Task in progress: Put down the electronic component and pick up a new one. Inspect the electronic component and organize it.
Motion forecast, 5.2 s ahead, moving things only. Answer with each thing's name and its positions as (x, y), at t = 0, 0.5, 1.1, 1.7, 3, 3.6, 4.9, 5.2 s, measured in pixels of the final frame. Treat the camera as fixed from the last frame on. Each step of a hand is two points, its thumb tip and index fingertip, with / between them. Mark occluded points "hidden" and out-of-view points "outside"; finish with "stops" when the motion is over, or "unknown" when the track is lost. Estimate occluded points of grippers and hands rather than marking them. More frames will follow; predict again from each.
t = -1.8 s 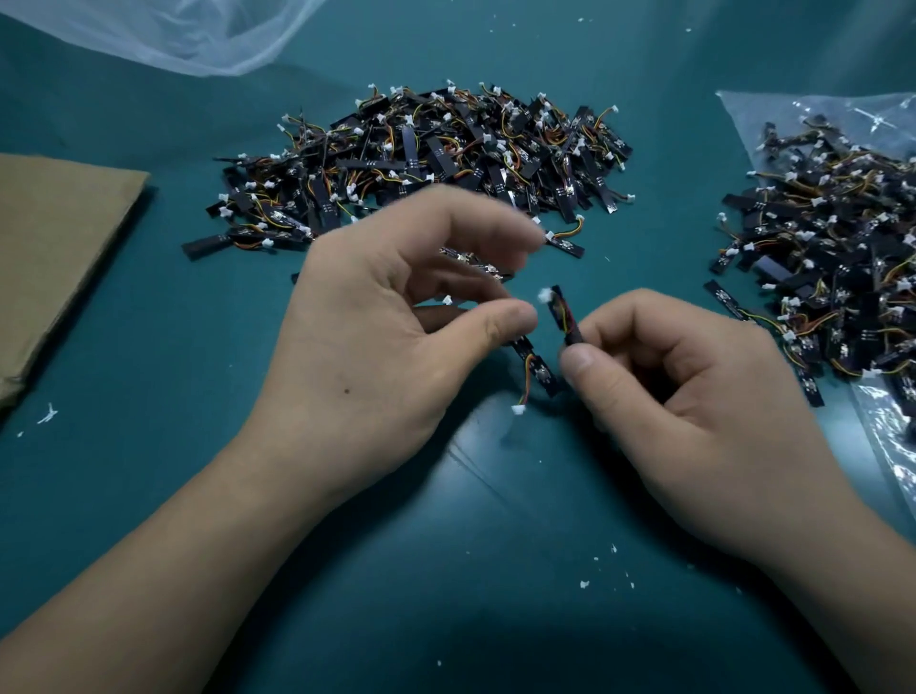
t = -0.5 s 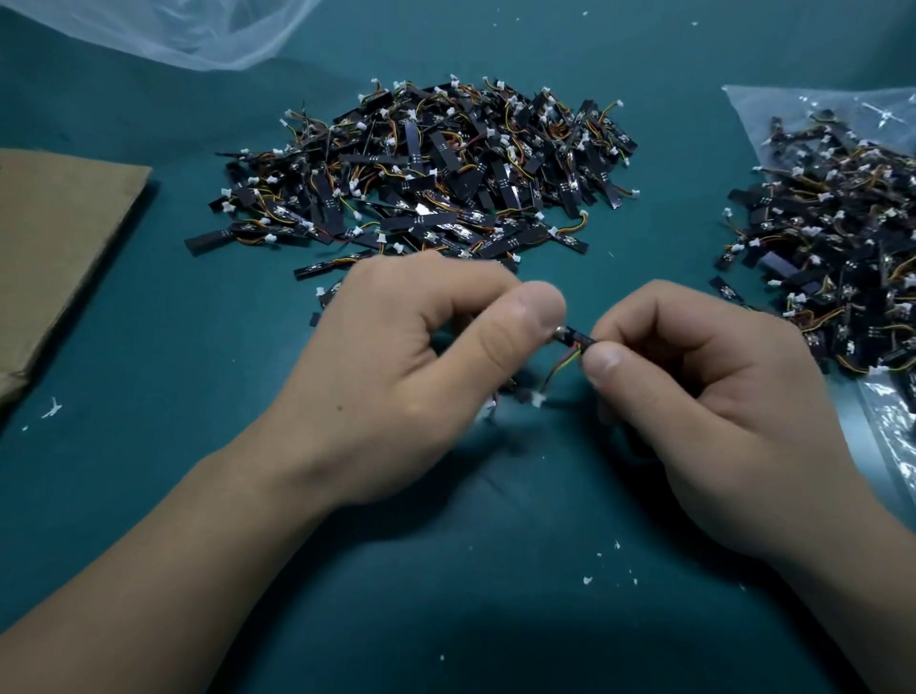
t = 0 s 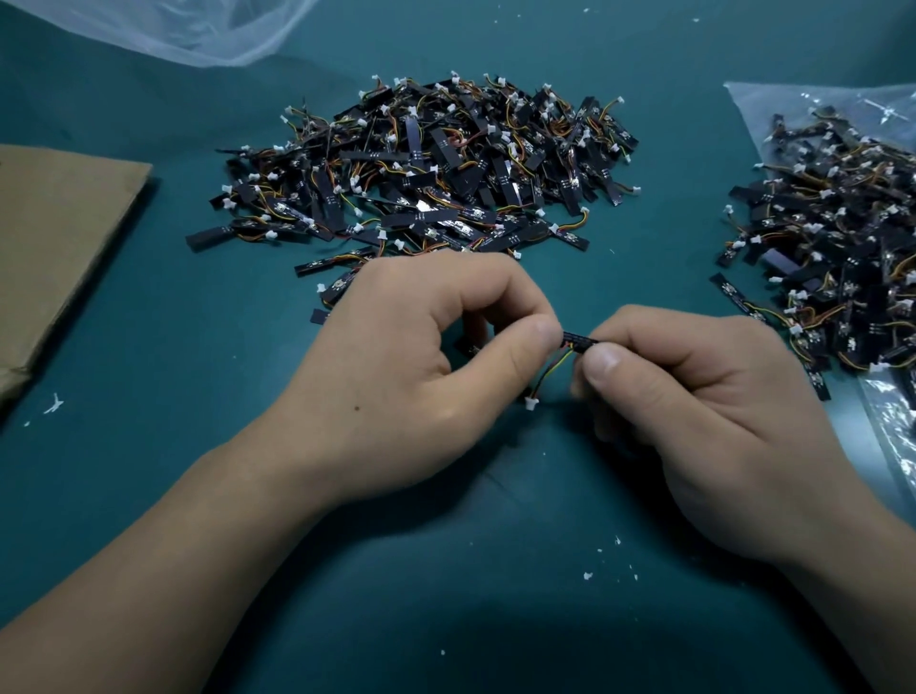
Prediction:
black circuit strip with wires and white plug: (575, 342) (574, 350) (569, 352) (564, 350) (570, 378) hidden hidden hidden
black circuit strip with wires and white plug: (508, 383) (508, 383) (508, 383) (508, 383) (508, 383) (508, 383) (519, 382) (536, 378)
left hand: (543, 323)/(541, 350) (547, 332)/(537, 359) (542, 345)/(533, 370) (534, 344)/(525, 368) (537, 337)/(554, 340) (441, 310)/(517, 284) (472, 314)/(527, 293) (528, 355)/(555, 347)
right hand: (594, 348)/(591, 407) (595, 354)/(599, 416) (593, 349)/(588, 407) (585, 355)/(575, 407) (601, 382)/(646, 453) (526, 395)/(541, 372) (553, 394)/(539, 390) (565, 386)/(549, 380)

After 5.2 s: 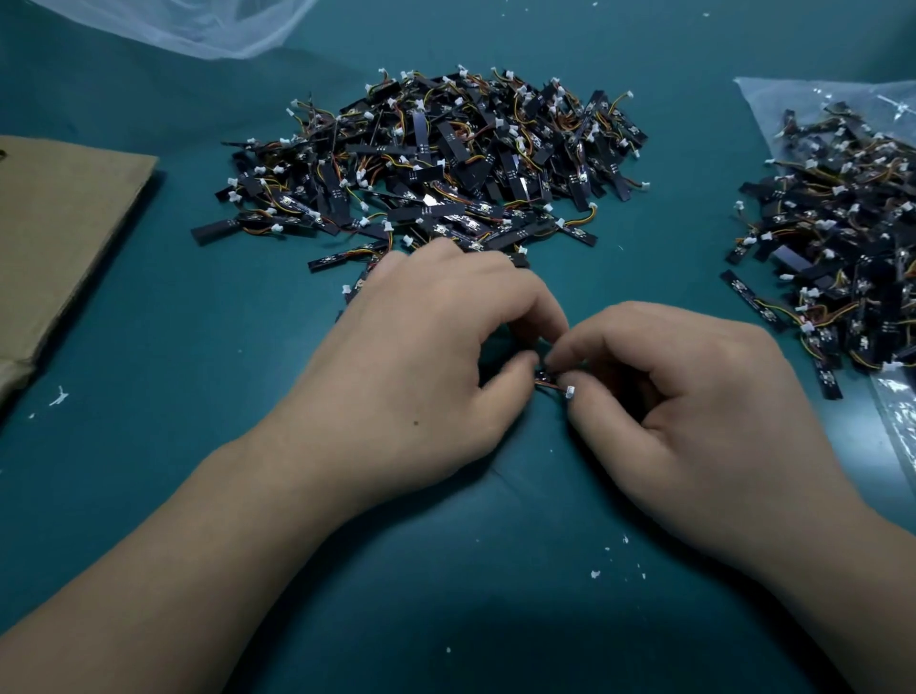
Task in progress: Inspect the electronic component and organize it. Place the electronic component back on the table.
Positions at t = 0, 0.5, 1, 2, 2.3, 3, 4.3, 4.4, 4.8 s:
black circuit strip with wires and white plug: (544, 375) (535, 386) (556, 371) (577, 347) (575, 357) (572, 354) (505, 278) hidden hidden
black circuit strip with wires and white plug: hidden hidden hidden hidden hidden hidden hidden (478, 262) (521, 258)
left hand: (535, 352)/(563, 344) (539, 310)/(558, 317) (555, 365)/(549, 368) (551, 329)/(519, 364) (545, 337)/(519, 369) (539, 332)/(517, 368) (462, 267)/(470, 270) (467, 252)/(471, 253) (526, 249)/(504, 259)
right hand: (573, 384)/(557, 378) (550, 387)/(545, 375) (568, 369)/(558, 367) (589, 346)/(601, 380) (588, 354)/(608, 389) (589, 353)/(612, 391) (597, 330)/(586, 353) stops

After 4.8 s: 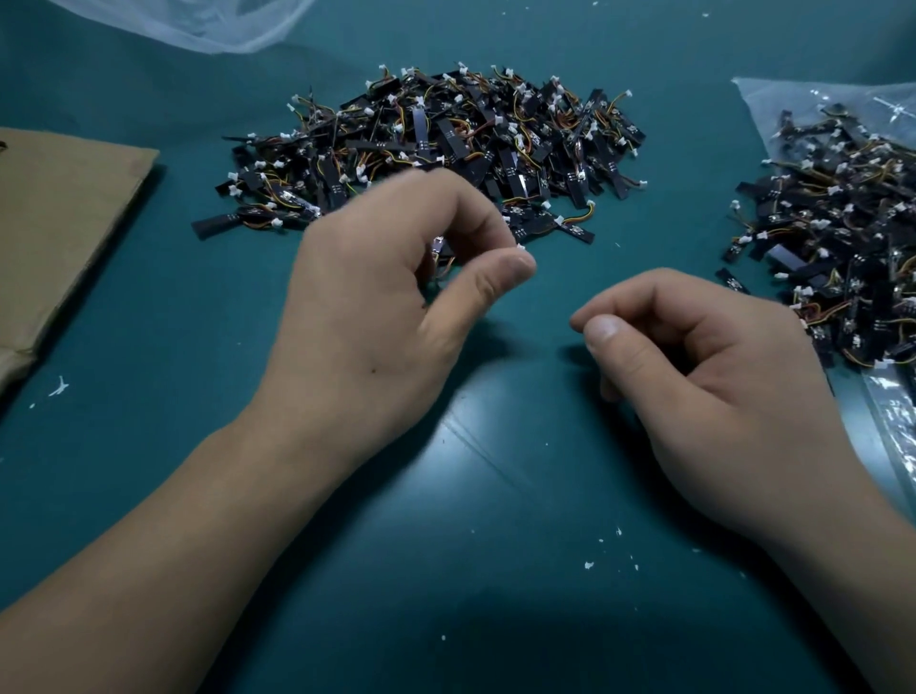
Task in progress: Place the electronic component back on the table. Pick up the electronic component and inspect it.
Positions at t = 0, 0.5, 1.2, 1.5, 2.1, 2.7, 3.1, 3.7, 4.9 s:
black circuit strip with wires and white plug: (518, 253) (566, 313) (578, 328) (575, 322) (585, 337) (582, 339) stops
left hand: (524, 244)/(502, 254) (572, 318)/(553, 307) (560, 322)/(573, 316) (541, 300)/(548, 309) (557, 329)/(556, 345) (555, 326)/(547, 347) (554, 328)/(548, 347) (554, 323)/(547, 342) (548, 333)/(540, 353)
right hand: (592, 324)/(581, 342) (568, 341)/(560, 366) (578, 332)/(587, 369) (592, 334)/(579, 363) (613, 337)/(581, 379) (598, 349)/(595, 400) (603, 343)/(582, 390) (601, 341)/(575, 380) (604, 344)/(585, 391)

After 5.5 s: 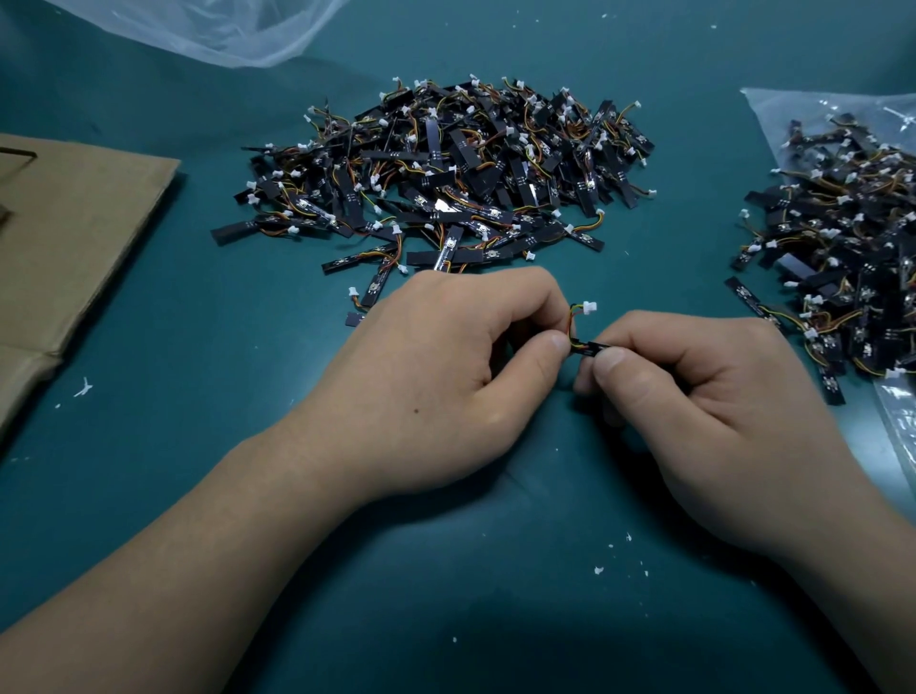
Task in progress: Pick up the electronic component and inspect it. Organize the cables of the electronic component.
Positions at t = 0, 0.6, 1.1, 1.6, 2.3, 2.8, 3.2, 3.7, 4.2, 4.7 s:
black circuit strip with wires and white plug: (585, 348) (586, 347) (584, 346) (594, 348) (461, 284) hidden hidden hidden hidden hidden
black circuit strip with wires and white plug: hidden hidden hidden hidden hidden (461, 283) (490, 324) (564, 356) (562, 346) (580, 329)
left hand: (560, 333)/(553, 353) (561, 333)/(553, 349) (558, 331)/(554, 347) (566, 333)/(556, 355) (431, 307)/(488, 278) (434, 269)/(471, 255) (436, 312)/(518, 287) (529, 348)/(564, 344) (571, 343)/(575, 320) (557, 316)/(561, 316)
right hand: (612, 349)/(594, 393) (612, 347)/(588, 390) (611, 348)/(585, 389) (622, 350)/(601, 400) (587, 353)/(569, 358) (597, 344)/(578, 358) (594, 347)/(575, 357) (583, 363)/(570, 339) (586, 357)/(588, 354) (588, 344)/(596, 356)

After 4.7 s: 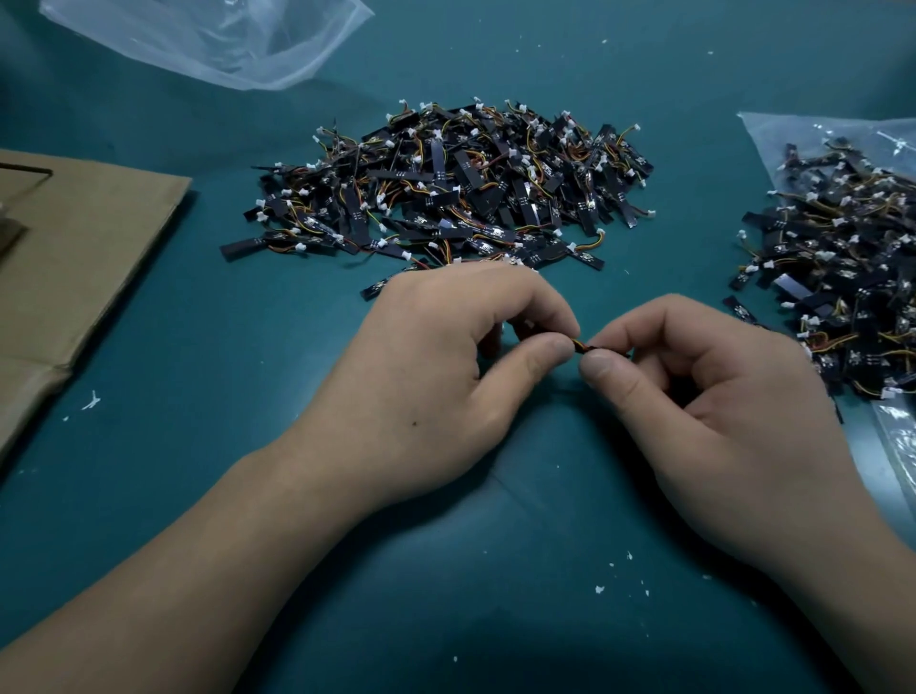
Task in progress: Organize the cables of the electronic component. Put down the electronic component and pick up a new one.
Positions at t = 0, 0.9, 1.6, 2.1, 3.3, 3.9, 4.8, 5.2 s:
black circuit strip with wires and white plug: (581, 348) (562, 355) (560, 359) (571, 362) (593, 365) (595, 327) (509, 284) (509, 284)
black circuit strip with wires and white plug: hidden hidden hidden hidden hidden hidden (459, 313) (475, 299)
left hand: (558, 334)/(562, 334) (550, 348)/(558, 351) (548, 354)/(555, 357) (556, 353)/(562, 360) (566, 335)/(581, 337) (547, 339)/(607, 222) (443, 270)/(455, 225) (440, 286)/(463, 268)
right hand: (589, 363)/(597, 374) (588, 363)/(561, 371) (582, 370)/(571, 392) (604, 373)/(609, 428) (620, 371)/(707, 438) (620, 354)/(656, 433) (623, 347)/(583, 359) (610, 353)/(573, 371)

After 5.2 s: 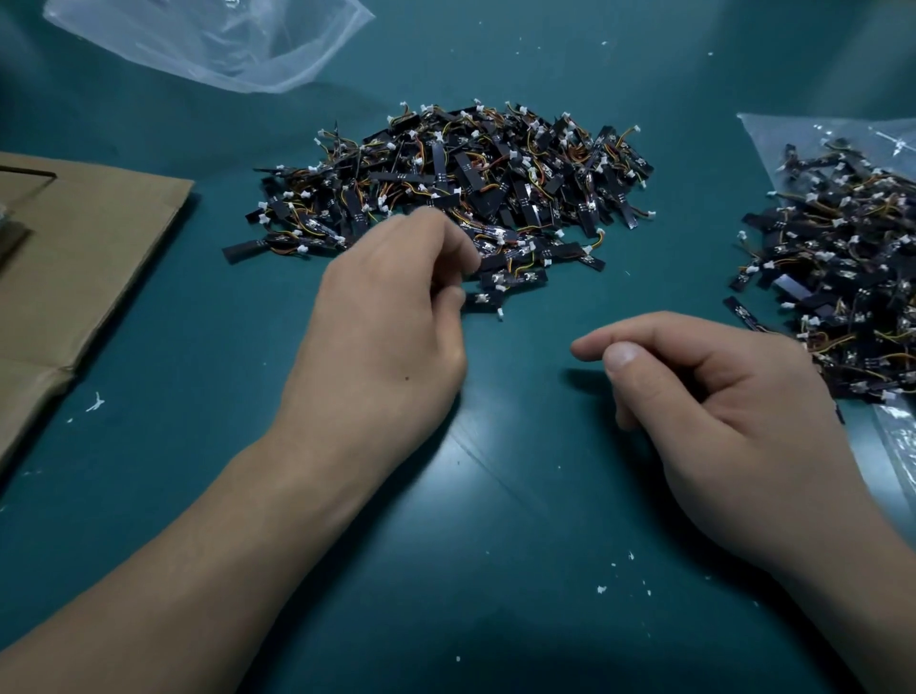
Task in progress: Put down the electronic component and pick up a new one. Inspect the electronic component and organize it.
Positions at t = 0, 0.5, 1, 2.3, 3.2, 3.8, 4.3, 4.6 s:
black circuit strip with wires and white plug: (477, 301) (572, 348) (567, 342) (587, 345) (591, 346) (587, 359) (588, 367) (588, 367)
left hand: (441, 287)/(465, 270) (547, 306)/(548, 295) (537, 335)/(564, 318) (564, 318)/(559, 351) (558, 329)/(554, 353) (559, 337)/(543, 366) (552, 349)/(547, 373) (554, 351)/(547, 373)
right hand: (612, 354)/(574, 372) (580, 372)/(576, 372) (595, 349)/(598, 377) (602, 349)/(583, 377) (608, 355)/(581, 382) (607, 363)/(580, 398) (608, 367)/(587, 410) (607, 368)/(587, 406)

